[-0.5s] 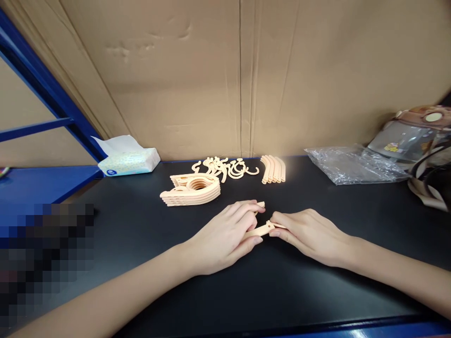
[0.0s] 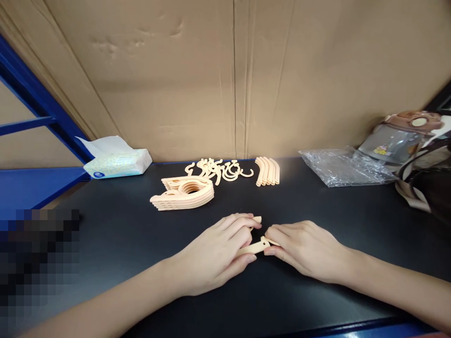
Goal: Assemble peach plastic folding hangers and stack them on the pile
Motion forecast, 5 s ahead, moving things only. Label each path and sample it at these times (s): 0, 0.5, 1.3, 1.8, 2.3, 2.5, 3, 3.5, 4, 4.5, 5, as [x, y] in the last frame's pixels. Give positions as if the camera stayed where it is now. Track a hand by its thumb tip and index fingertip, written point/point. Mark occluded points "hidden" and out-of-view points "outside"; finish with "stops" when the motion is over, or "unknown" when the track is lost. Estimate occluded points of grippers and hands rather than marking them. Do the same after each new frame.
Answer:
peach plastic folding hanger: [252, 243] [257, 238] [259, 239] [254, 250] [248, 236] [246, 238] [246, 249] [243, 248] [244, 241] [252, 250] [251, 245]
left hand: [253, 256]/[246, 260] [258, 252]/[249, 257] [257, 255]/[256, 258] [257, 265]/[246, 261] [243, 231]/[255, 220] [240, 223]/[253, 206] [239, 220]/[244, 213] [240, 221]/[245, 213] [242, 220]/[249, 213] [242, 221]/[250, 216] [232, 224]/[250, 214]
right hand: [267, 249]/[278, 250] [268, 241]/[280, 242] [268, 245]/[277, 240] [273, 254]/[280, 250] [278, 233]/[270, 242] [277, 231]/[267, 240] [270, 277]/[279, 262] [283, 262]/[277, 268] [279, 239]/[272, 248] [276, 235]/[268, 244] [274, 229]/[267, 233]

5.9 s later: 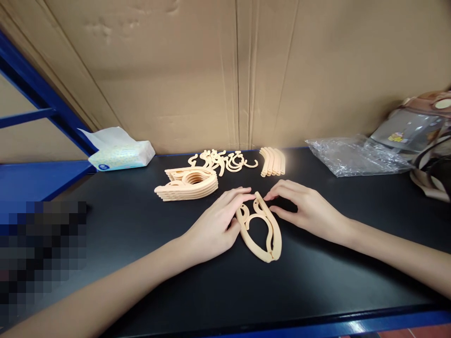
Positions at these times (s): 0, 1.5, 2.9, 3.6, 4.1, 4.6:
peach plastic folding hanger: [259, 228] [265, 227] [261, 218] [234, 242] [223, 227] [187, 169]
left hand: [239, 217]/[258, 200] [255, 246]/[258, 199] [246, 235]/[259, 196] [216, 271]/[234, 213] [203, 259]/[222, 201] [183, 181]/[190, 156]
right hand: [273, 208]/[267, 205] [270, 216]/[265, 206] [271, 205]/[270, 218] [271, 197]/[272, 211] stops

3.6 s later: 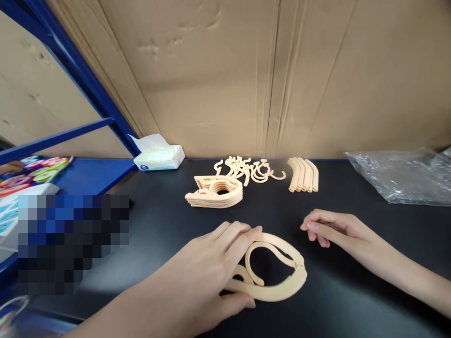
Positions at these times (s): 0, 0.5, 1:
peach plastic folding hanger: [264, 268] [255, 252] [218, 182]
left hand: [244, 294]/[265, 236] [233, 280]/[254, 224] [215, 195]/[221, 168]

